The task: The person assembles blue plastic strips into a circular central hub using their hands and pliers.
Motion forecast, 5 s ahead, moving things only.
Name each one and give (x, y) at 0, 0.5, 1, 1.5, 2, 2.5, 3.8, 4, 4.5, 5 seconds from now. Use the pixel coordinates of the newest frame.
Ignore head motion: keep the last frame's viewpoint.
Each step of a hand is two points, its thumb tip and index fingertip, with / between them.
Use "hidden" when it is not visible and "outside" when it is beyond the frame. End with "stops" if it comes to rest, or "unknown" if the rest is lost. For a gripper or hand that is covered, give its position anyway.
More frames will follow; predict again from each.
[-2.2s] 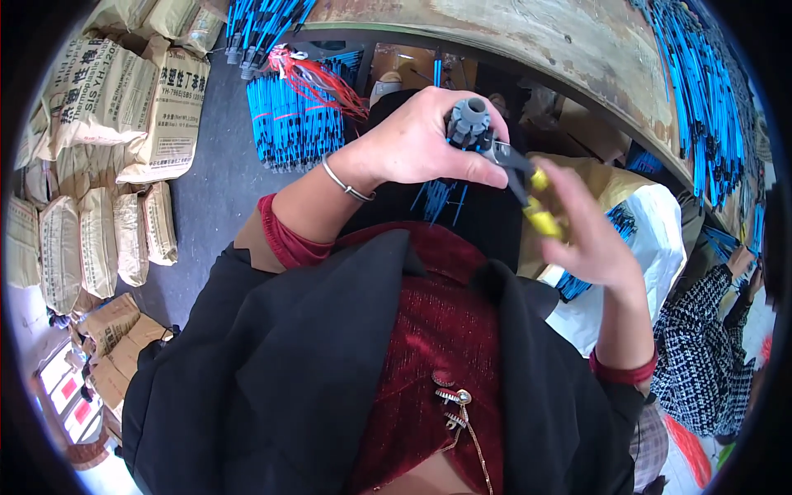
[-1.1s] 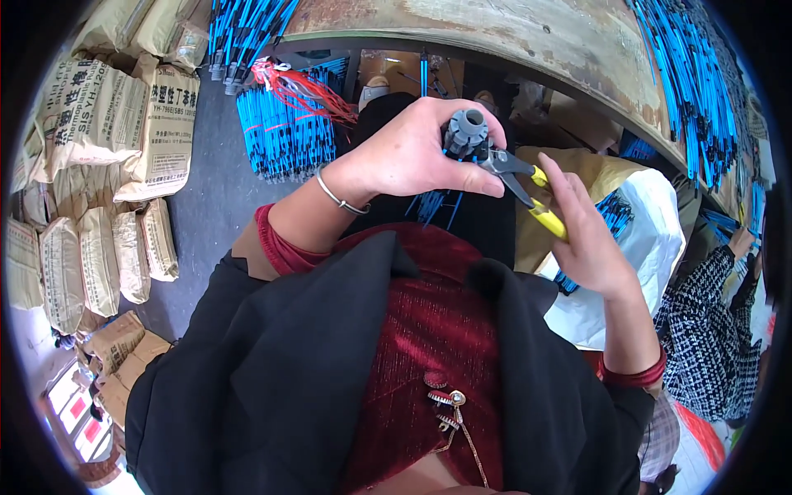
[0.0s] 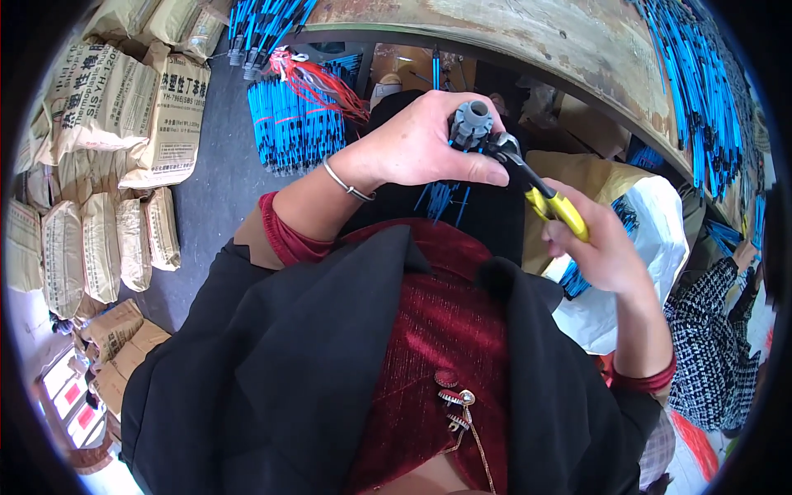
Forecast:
yellow-handled pliers: (535, 183) (512, 153) (583, 56) stops
blue strip assembly with gray hub: (458, 158) (436, 139) (358, 122) (519, 130) (519, 161) (446, 141) (467, 162) (467, 159) (463, 152) (464, 137)
left hand: (494, 181)/(496, 149) (476, 137)/(481, 110) (253, 49)/(283, 26) (331, 57)/(358, 57) (390, 98)/(389, 89) (444, 164)/(447, 134) (467, 154)/(461, 154) (465, 172)/(461, 154) outside outside
right hand: (555, 228)/(541, 184) (544, 183)/(539, 142) (620, 123)/(625, 97) (580, 209)/(622, 110) (515, 166)/(537, 140) (432, 165)/(472, 106) (454, 178)/(467, 169) (448, 180)/(463, 171) (455, 169)/(470, 153) (459, 158)/(471, 143)

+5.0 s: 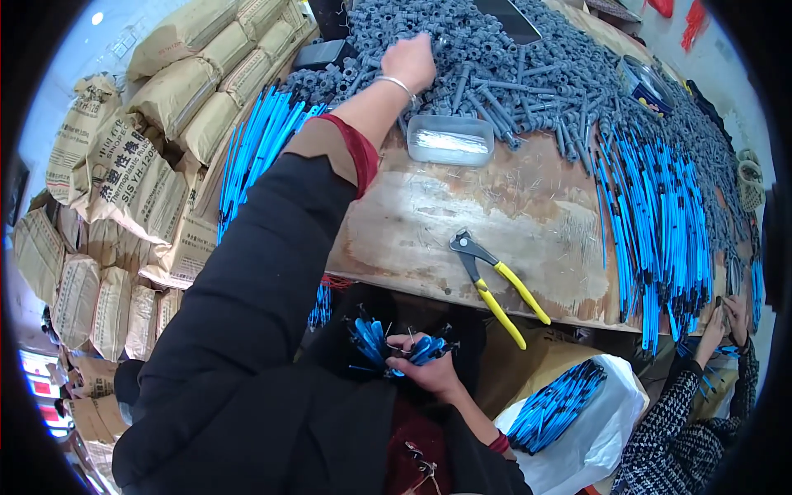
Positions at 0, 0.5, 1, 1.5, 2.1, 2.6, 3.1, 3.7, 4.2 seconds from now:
blue strip assembly with gray hub: (396, 346) (385, 368) (372, 383) (354, 377) (358, 375) (359, 371) (361, 364) (363, 391) (373, 385)
small gray circular hub: hidden (389, 188) (370, 257) (353, 323) (353, 367) (360, 359) (364, 349) (367, 375) (380, 369)
left hand: (433, 61)/(422, 47) (372, 201)/(382, 191) (391, 194)/(395, 176) (345, 332)/(357, 306) (340, 371)/(361, 355) (343, 367)/(363, 352) (335, 376)/(359, 355) (366, 389)/(374, 371) (374, 383)/(379, 365)
right hand: (389, 364)/(401, 352) (379, 380)/(390, 370) (369, 391)/(370, 372) (357, 387)/(360, 370) (360, 384)/(373, 370) (361, 381)/(373, 364) (365, 367)/(378, 347) (385, 407)/(380, 388) (383, 387)/(390, 375)

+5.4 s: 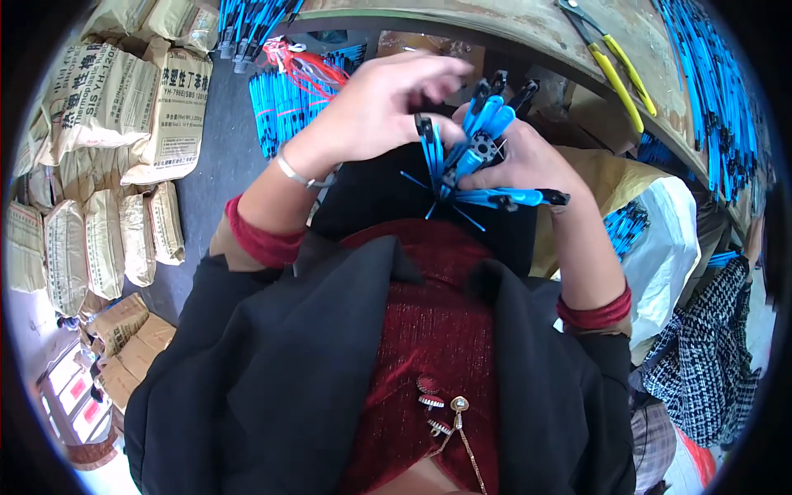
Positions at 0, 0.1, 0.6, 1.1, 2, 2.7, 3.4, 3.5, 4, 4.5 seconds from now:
yellow-handled pliers: (604, 49) (604, 49) (604, 49) (604, 49) (604, 49) (604, 49) (604, 49) (604, 49) (619, 51) (551, 196)
blue strip assembly with gray hub: (475, 153) (473, 148) (457, 153) (456, 153) (459, 168) (469, 150) (486, 135) (474, 135) (467, 162) (472, 166)
small gray circular hub: (483, 147) (482, 140) (462, 151) (459, 144) (460, 162) (463, 146) (482, 135) (466, 132) (462, 164) (463, 159)
left hand: (445, 152)/(469, 80) (435, 168)/(448, 97) (464, 177)/(444, 137) (461, 170)/(446, 134) (463, 178)/(466, 147) (473, 169)/(477, 123) (490, 148)/(491, 121) (479, 151)/(482, 127) (472, 186)/(478, 157) (484, 200)/(493, 160)
right hand: (464, 186)/(455, 133) (458, 180)/(460, 129) (445, 182)/(456, 135) (464, 177)/(475, 135) (463, 187)/(461, 162) (484, 162)/(485, 134) (520, 144)/(517, 116) (573, 121)/(578, 92) (610, 79)/(630, 50) (549, 209)/(563, 186)

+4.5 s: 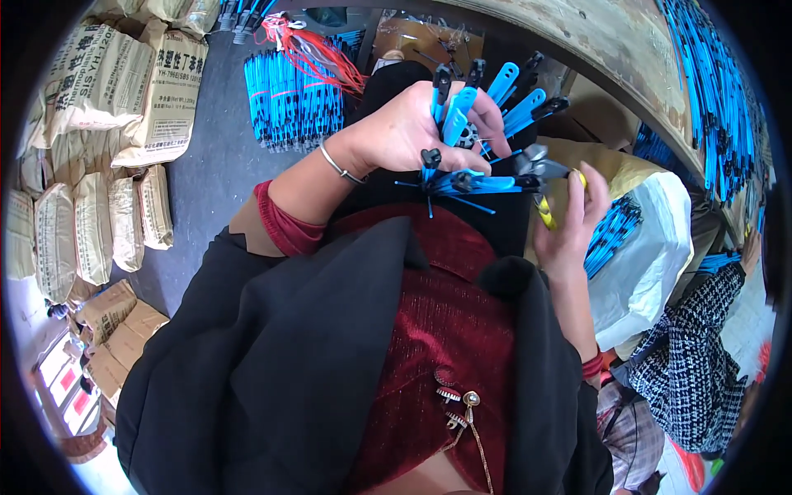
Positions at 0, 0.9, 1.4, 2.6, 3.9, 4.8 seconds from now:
yellow-handled pliers: (551, 181) (526, 172) (514, 188) (527, 201) (549, 216) (523, 195)
blue strip assembly with gray hub: (475, 142) (473, 126) (472, 131) (476, 148) (484, 176) (481, 142)
small gray circular hub: (467, 135) (470, 117) (466, 127) (470, 151) (474, 176) (469, 138)
left hand: (486, 177)/(496, 138) (479, 157)/(491, 118) (468, 180)/(491, 145) (475, 189)/(489, 151) (476, 209)/(493, 179) (481, 183)/(483, 148)
right hand: (547, 195)/(563, 171) (539, 195)/(539, 161) (512, 241)/(508, 191) (528, 241)/(538, 196) (574, 238)/(551, 198) (533, 234)/(533, 228)

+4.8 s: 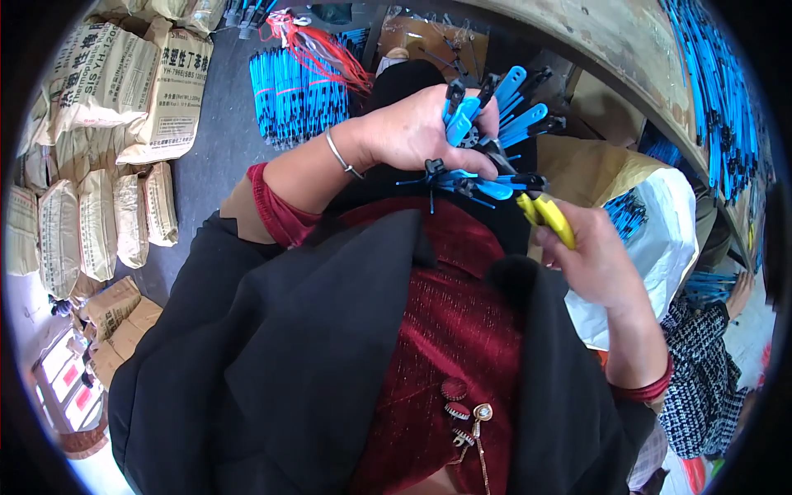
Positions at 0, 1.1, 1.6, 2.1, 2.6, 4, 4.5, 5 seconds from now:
yellow-handled pliers: (525, 194) (658, 30) (630, 6) (640, 5) stops
blue strip assembly with gray hub: (483, 141) outside outside hidden hidden hidden hidden hidden
blue hinged strip: hidden hidden hidden hidden hidden outside (687, 71) (672, 33)
right hand: (535, 233)/(535, 227) (635, 70)/(648, 53) (611, 35)/(641, 21) (683, 52)/(686, 56) (714, 71)/(719, 78) unknown

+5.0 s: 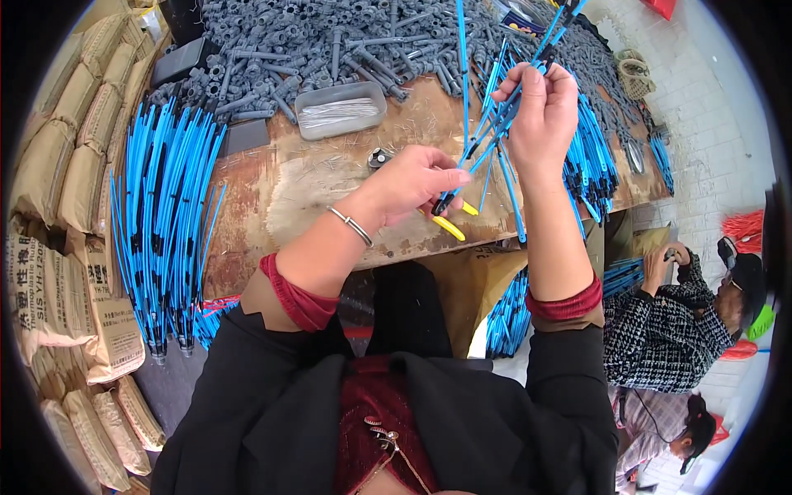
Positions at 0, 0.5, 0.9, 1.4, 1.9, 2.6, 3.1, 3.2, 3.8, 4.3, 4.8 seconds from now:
blue hinged strip: (526, 87) (600, 69) (453, 194) (438, 199) (441, 191) (447, 193) (458, 193) (450, 189) (446, 180) (431, 193) (438, 188)
blue hinged strip: (485, 148) (507, 158) (500, 159) (500, 159) (500, 159) (489, 179) (457, 207) (452, 203) (450, 195) (438, 199) (447, 194)
blue hinged strip: (497, 72) (497, 72) (497, 72) (497, 72) (497, 72) (497, 72) (497, 72) (495, 80) (513, 61) (539, 173) (484, 177)
left hand: (464, 168)/(462, 181) (449, 158)/(432, 165) (444, 127)/(446, 139) (429, 130)/(426, 129) (430, 137)/(442, 131) (435, 130)/(450, 134) (440, 138)/(450, 142) (450, 154)/(458, 164) (446, 143)/(459, 157) (431, 130)/(441, 137) (439, 133)/(452, 129)
right hand: (527, 69)/(524, 70) (595, 46)/(593, 43) (456, 197)/(454, 201) (441, 201)/(442, 206) (519, 156)/(540, 159) (509, 189)/(511, 158) (509, 65)/(513, 70) (503, 54)/(507, 61) (519, 68)/(525, 70) (554, 167)/(546, 177) (491, 196)/(491, 184)

